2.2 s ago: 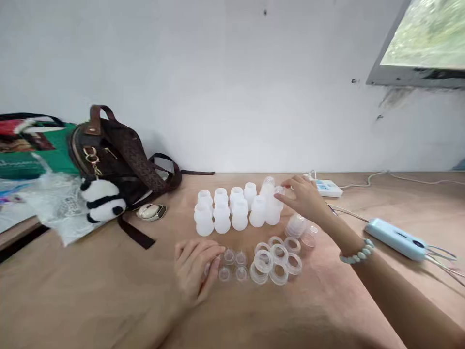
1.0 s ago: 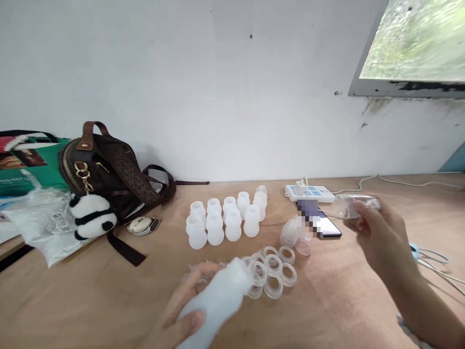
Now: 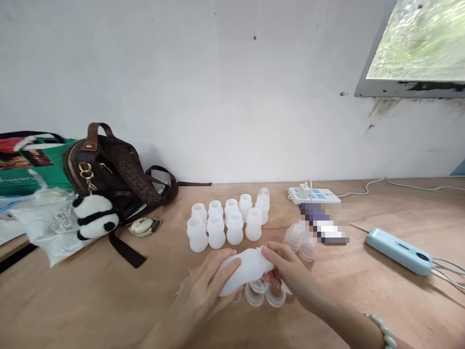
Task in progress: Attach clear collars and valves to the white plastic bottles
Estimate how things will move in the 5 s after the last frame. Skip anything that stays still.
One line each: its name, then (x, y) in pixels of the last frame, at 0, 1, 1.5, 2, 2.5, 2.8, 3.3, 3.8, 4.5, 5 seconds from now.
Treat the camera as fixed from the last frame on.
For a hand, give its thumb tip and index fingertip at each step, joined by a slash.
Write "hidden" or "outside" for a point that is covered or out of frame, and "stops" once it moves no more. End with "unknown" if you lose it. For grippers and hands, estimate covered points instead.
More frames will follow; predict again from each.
white plastic bottle: (241, 270) (227, 262) (238, 276) (222, 259) (278, 203) (276, 214) (271, 220) stops
clear screw collar: (265, 259) (256, 254) (268, 265) (267, 280) (306, 215) (288, 214) (288, 224) (253, 264) (242, 293) (253, 301)
clear silicone nipple valve: hidden (269, 250) (274, 263) (279, 279) (319, 221) (310, 224) (297, 229) (269, 266) (256, 294) (264, 292)
left hand: (236, 281)/(241, 262) (224, 263)/(223, 261) (225, 283)/(236, 282) (218, 260)/(213, 257) (208, 263)/(215, 239) (206, 262)/(215, 243) (216, 261)/(222, 249) (246, 260)/(250, 272) (257, 292)/(256, 291) (257, 299)/(250, 307)
right hand: (258, 244)/(262, 265) (266, 278)/(278, 243) (268, 252)/(261, 266) (270, 295)/(262, 249) (299, 223)/(295, 209) (283, 220)/(288, 221) (276, 230)/(280, 218) (257, 280)/(257, 264) (251, 306)/(245, 282) (254, 327)/(249, 284)

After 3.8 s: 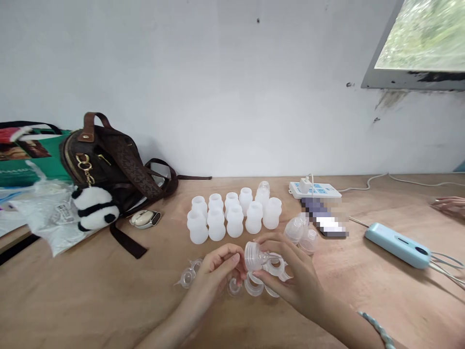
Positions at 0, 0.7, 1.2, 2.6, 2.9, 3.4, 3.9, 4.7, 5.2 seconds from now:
clear screw collar: (253, 256) (243, 284) (253, 292) (317, 233) (317, 230) (290, 252) stops
clear silicone nipple valve: (269, 258) (255, 284) (264, 282) (179, 265) (178, 266) (178, 265) (177, 270) (183, 268) (182, 270)
left hand: (247, 252)/(250, 264) (257, 283)/(256, 282) (257, 290)/(250, 297) (181, 279)/(179, 293) (180, 277)/(178, 291) (176, 279)/(173, 286) (168, 273)/(168, 267) (185, 265)/(194, 255) (186, 257)/(189, 266)
right hand: (257, 271)/(257, 256) (250, 296)/(245, 273) (253, 316)/(249, 275) (315, 235)/(310, 226) (312, 233)/(308, 224) (293, 256)/(284, 254) (292, 251)/(288, 253) (294, 247)/(295, 254) (292, 248)/(293, 254)

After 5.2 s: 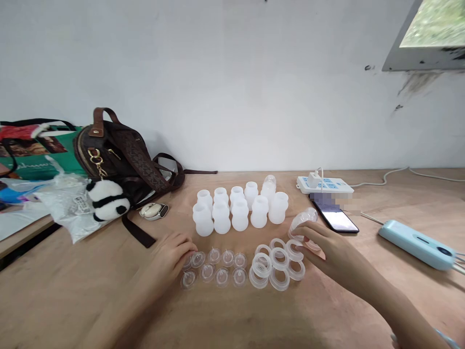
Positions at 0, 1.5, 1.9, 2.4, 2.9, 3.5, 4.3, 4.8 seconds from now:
white plastic bottle: (268, 194) (268, 194) (273, 184) (242, 260) (223, 293) (209, 272) (238, 256) (240, 263)
clear dome cap: (270, 180) (270, 180) (288, 172) (287, 229) (352, 218) (322, 232) hidden hidden
clear screw collar: (270, 186) (270, 186) (282, 175) (272, 237) (258, 270) (239, 245) (268, 245) (268, 250)
clear silicone nipple valve: hidden hidden hidden (284, 230) (274, 259) (250, 236) (282, 241) (280, 245)
left hand: (192, 248)/(195, 257) (199, 251)/(204, 253) (191, 239)/(196, 236) (239, 285)/(235, 240) (218, 313)/(217, 275) (215, 284)/(211, 257) (237, 269)/(236, 263) (240, 272)/(238, 253)
right hand: (298, 243)/(298, 249) (281, 185)/(281, 181) (279, 171)/(287, 173) (281, 232)/(283, 242) (342, 205)/(339, 224) (320, 212)/(323, 207) (270, 269)/(267, 230) (268, 255)/(266, 238)

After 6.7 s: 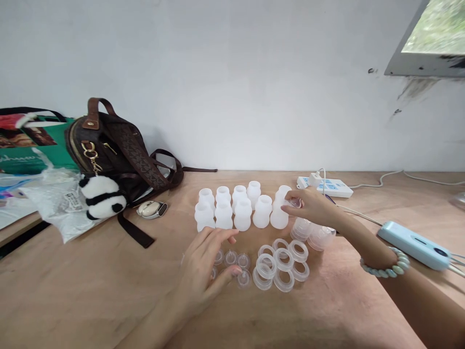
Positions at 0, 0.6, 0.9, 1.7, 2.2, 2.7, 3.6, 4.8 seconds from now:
clear screw collar: (293, 205) (295, 219) (264, 258) (257, 307) (267, 320) (270, 317) (294, 250) (295, 249)
clear silicone nipple valve: (306, 237) (309, 221) (281, 262) (277, 310) (282, 320) (286, 330) (197, 226) (178, 275)
left hand: (239, 265)/(239, 235) (237, 258)/(243, 241) (249, 264)/(255, 268) (269, 290)/(261, 305) (275, 314)/(257, 324) (272, 305)/(256, 314) (210, 219)/(204, 234) (175, 258)/(170, 268)
right hand: (283, 206)/(288, 210) (285, 224)/(295, 212) (269, 272)/(270, 259) (266, 329)/(254, 287) (271, 327)/(273, 312) (275, 329)/(266, 313) (288, 248)/(293, 242) (296, 228)/(292, 231)

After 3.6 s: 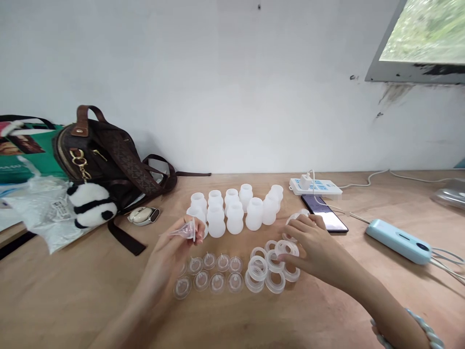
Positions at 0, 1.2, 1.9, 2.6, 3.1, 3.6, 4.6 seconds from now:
clear silicone nipple valve: (186, 231) (170, 282) (171, 280) (171, 280) (171, 280) (171, 280) hidden
left hand: (199, 224)/(193, 238) (167, 264)/(162, 275) (174, 220)/(172, 226) (184, 212)/(179, 222) (192, 225)/(193, 227) (191, 227)/(194, 229) unknown
right hand: (279, 249)/(283, 243) (285, 230)/(282, 233) (309, 197)/(308, 200) (298, 201)/(289, 210) (297, 208)/(290, 211) (299, 203)/(292, 211) (284, 261)/(280, 246)

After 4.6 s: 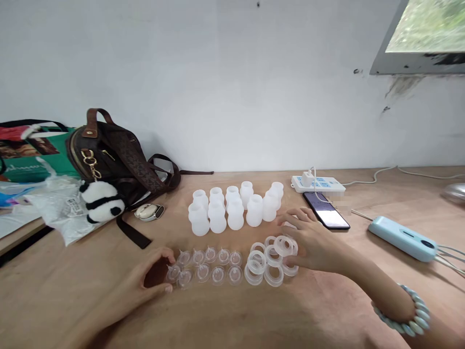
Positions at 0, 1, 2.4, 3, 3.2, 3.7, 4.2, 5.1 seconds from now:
white plastic bottle: (199, 219) (199, 219) (199, 219) (199, 219) (199, 219) (199, 218) (204, 222) (233, 271)
clear screw collar: (286, 245) (268, 254) (256, 276) (256, 272) (258, 275) (264, 268) (264, 260) (263, 267)
clear silicone nipple valve: hidden (248, 246) (263, 276) (271, 275) (274, 278) (278, 269) (279, 259) (276, 269)
right hand: (283, 255)/(279, 241) (273, 263)/(268, 245) (264, 272)/(276, 289) (270, 283)/(268, 270) (263, 290)/(260, 264) (264, 280)/(264, 256) (268, 270)/(265, 248) (267, 276)/(259, 250)

